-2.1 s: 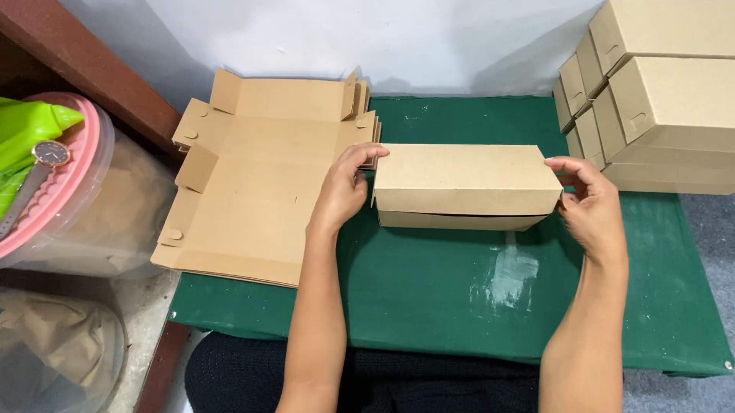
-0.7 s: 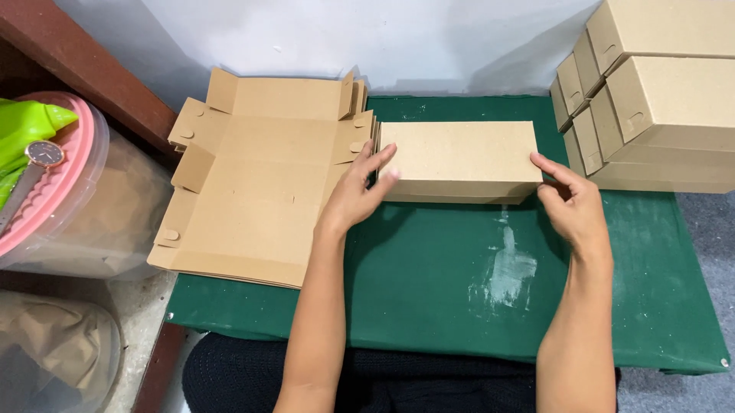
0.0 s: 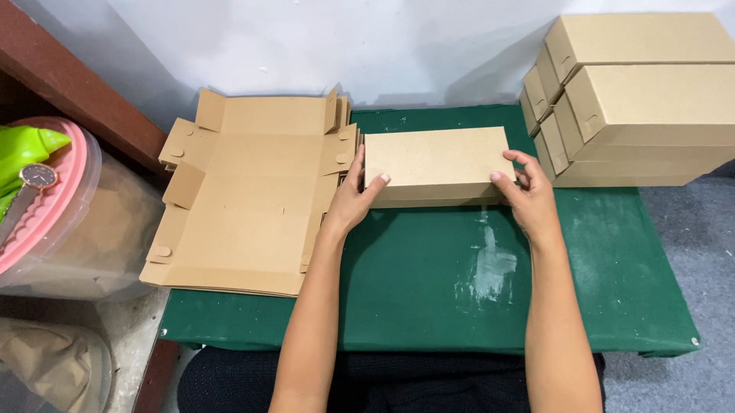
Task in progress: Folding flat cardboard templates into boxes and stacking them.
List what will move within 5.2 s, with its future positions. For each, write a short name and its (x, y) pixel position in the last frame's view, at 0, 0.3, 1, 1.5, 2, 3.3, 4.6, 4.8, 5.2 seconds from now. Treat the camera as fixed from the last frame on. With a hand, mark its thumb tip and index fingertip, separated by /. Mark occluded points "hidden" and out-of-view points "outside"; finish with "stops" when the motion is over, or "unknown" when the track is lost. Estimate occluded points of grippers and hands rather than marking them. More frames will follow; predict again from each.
folded brown cardboard box: (438, 166) (440, 163) (452, 155) (456, 122) (729, 20) outside outside (578, 2) (578, 2)
left hand: (391, 174)/(366, 143) (381, 176)/(364, 146) (381, 194)/(372, 165) (375, 172)/(365, 146) (500, 97)/(500, 49) (549, 76)/(581, 22) (567, 79)/(585, 24) (563, 84)/(572, 34) (508, 161)/(517, 113)
right hand: (494, 175)/(506, 154) (498, 172)/(511, 148) (518, 167)/(518, 166) (519, 164)/(531, 141) (695, 120)/outside outside outside outside (589, 100)/(588, 72)

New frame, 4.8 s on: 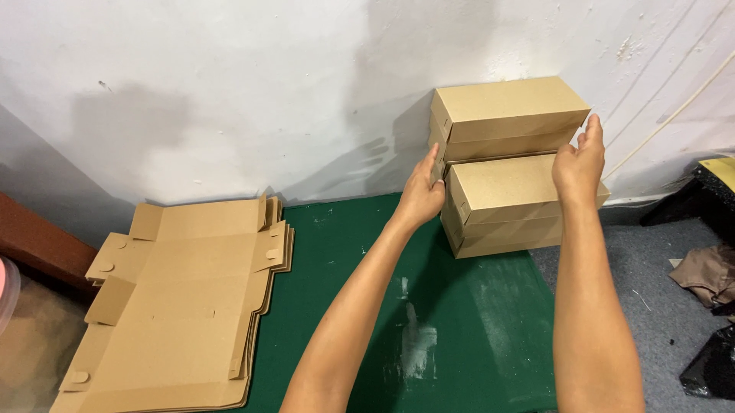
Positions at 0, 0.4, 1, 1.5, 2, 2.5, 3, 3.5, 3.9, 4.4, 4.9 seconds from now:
flat cardboard box template: (184, 296) (184, 296) (184, 296) (184, 296) (179, 301) (185, 299) (231, 298) (268, 287) (340, 274) (348, 276) (348, 273)
left hand: (436, 181)/(435, 145) (399, 249)/(399, 210) (282, 305)/(283, 279) (265, 304)/(244, 280) (255, 306)/(244, 287) (231, 290)/(240, 286) (275, 291)/(285, 287) (308, 285)/(318, 279) (333, 302)/(334, 283) (279, 288)/(272, 271) (285, 292)/(288, 285)
right hand: (573, 150)/(596, 117) (449, 196)/(441, 176) (297, 295)/(288, 275) (282, 294)/(273, 282) (283, 297)/(274, 286) (275, 314)/(256, 313) (297, 310)/(293, 311) (327, 271)/(328, 255) (396, 264)/(398, 261) (413, 268)/(429, 255) (413, 266)/(419, 240)

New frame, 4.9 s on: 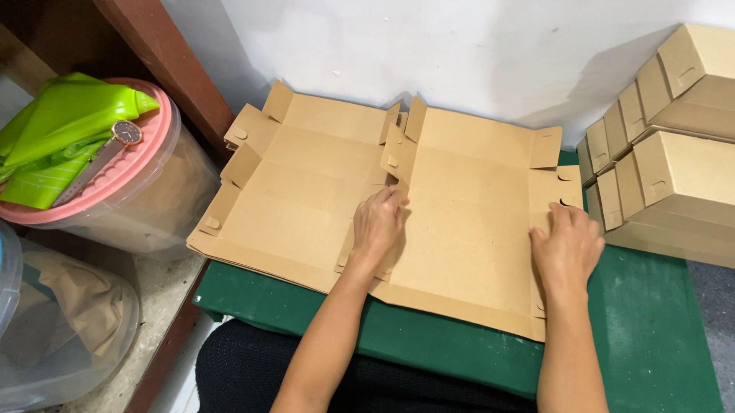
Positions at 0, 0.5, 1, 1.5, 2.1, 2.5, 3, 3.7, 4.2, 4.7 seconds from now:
left hand: (397, 209)/(403, 204) (427, 225)/(431, 208) (456, 268)/(456, 238) (471, 271)/(453, 225) (447, 259)/(446, 262) (416, 283)/(407, 283) (418, 275)/(434, 267) (466, 292)/(464, 276) (466, 280)/(465, 270) (495, 290)/(499, 269)
right hand: (537, 230)/(554, 206) (491, 252)/(502, 229) (486, 280)/(498, 254) (470, 332)/(470, 290) (490, 300)/(481, 297) (494, 300)/(494, 299) (492, 294)/(491, 284) (469, 302)/(477, 278) (472, 317)/(471, 286) (505, 325)/(513, 297)

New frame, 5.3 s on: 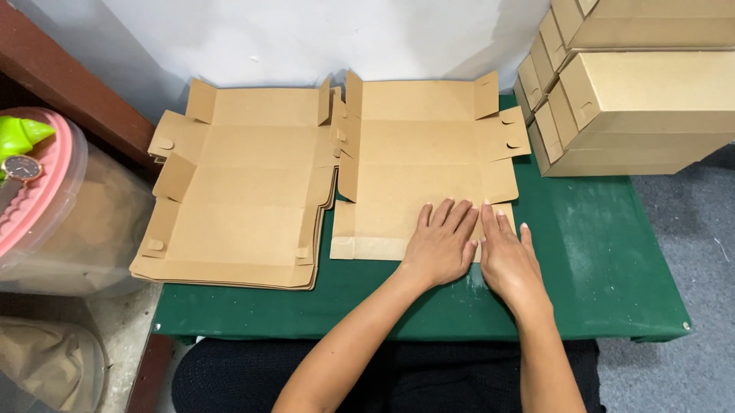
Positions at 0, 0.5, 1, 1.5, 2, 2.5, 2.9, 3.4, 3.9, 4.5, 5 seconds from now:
left hand: (474, 244)/(474, 212) (475, 245)/(475, 212) (474, 244)/(476, 213) (475, 245)/(477, 214) (474, 245)/(474, 213) (409, 259)/(405, 234) (415, 273)/(415, 254) (384, 284)/(363, 253) (384, 275)/(382, 275) (384, 277)/(384, 273) (370, 272)/(384, 267)
right hand: (483, 240)/(485, 207) (490, 281)/(495, 245) (486, 240)/(483, 207) (486, 248)/(483, 217) (479, 249)/(481, 220) (482, 250)/(479, 223) (437, 280)/(425, 252) (436, 284)/(444, 256) (454, 276)/(459, 265) (460, 264)/(455, 262) (462, 274)/(455, 258)

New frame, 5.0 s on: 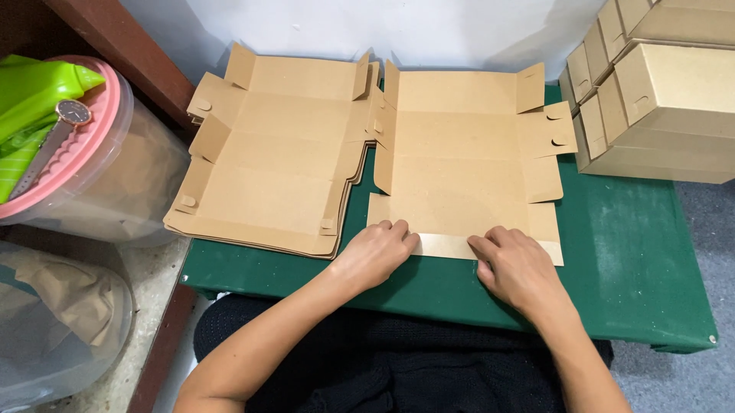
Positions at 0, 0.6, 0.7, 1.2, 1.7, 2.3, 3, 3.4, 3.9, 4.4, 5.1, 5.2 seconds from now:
flat cardboard box template: (458, 156) (460, 171) (460, 175) (462, 171) stops
left hand: (388, 249)/(402, 246) (399, 225)/(403, 223) (400, 221)/(405, 218) (397, 172)/(400, 173) (383, 184)/(368, 185) (454, 204)/(450, 176) (455, 204)/(446, 174) (454, 205)/(446, 173) (454, 204)/(451, 173) (453, 200)/(452, 171) stops
right hand: (480, 261)/(475, 245) (495, 238)/(495, 236) (501, 227)/(497, 226) (488, 167)/(486, 164) (479, 174)/(479, 171) (454, 187)/(455, 181) (481, 179)/(490, 181) (482, 179)/(490, 179) (469, 183)/(467, 178) (469, 178)/(493, 179) stops

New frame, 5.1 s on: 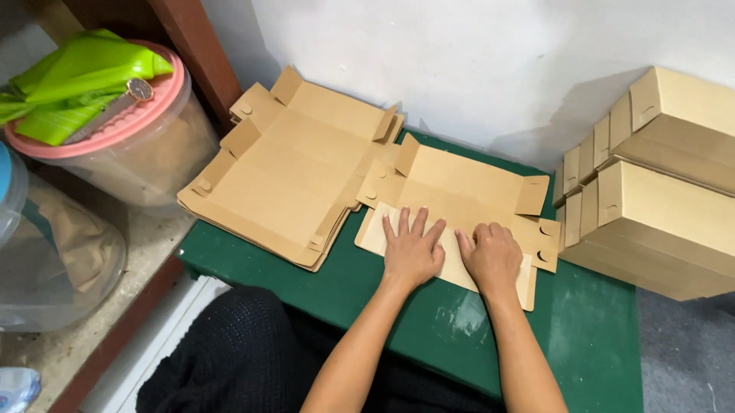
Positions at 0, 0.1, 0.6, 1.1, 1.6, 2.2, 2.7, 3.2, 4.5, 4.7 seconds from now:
left hand: (437, 247)/(443, 224) (437, 248)/(442, 222) (438, 248)/(440, 224) (322, 316)/(325, 320) (407, 239)/(411, 234) (439, 254)/(437, 223) (440, 257)/(446, 232) (439, 254)/(449, 236) (459, 246)/(459, 209) (460, 246)/(460, 208)
right hand: (459, 236)/(478, 243) (457, 235)/(478, 242) (458, 235)/(478, 243) (460, 233)/(477, 242) (455, 237)/(470, 242) (445, 242)/(453, 226) (457, 258)/(476, 242) (458, 246)/(472, 233) (479, 203)/(481, 178) (470, 201)/(481, 166)

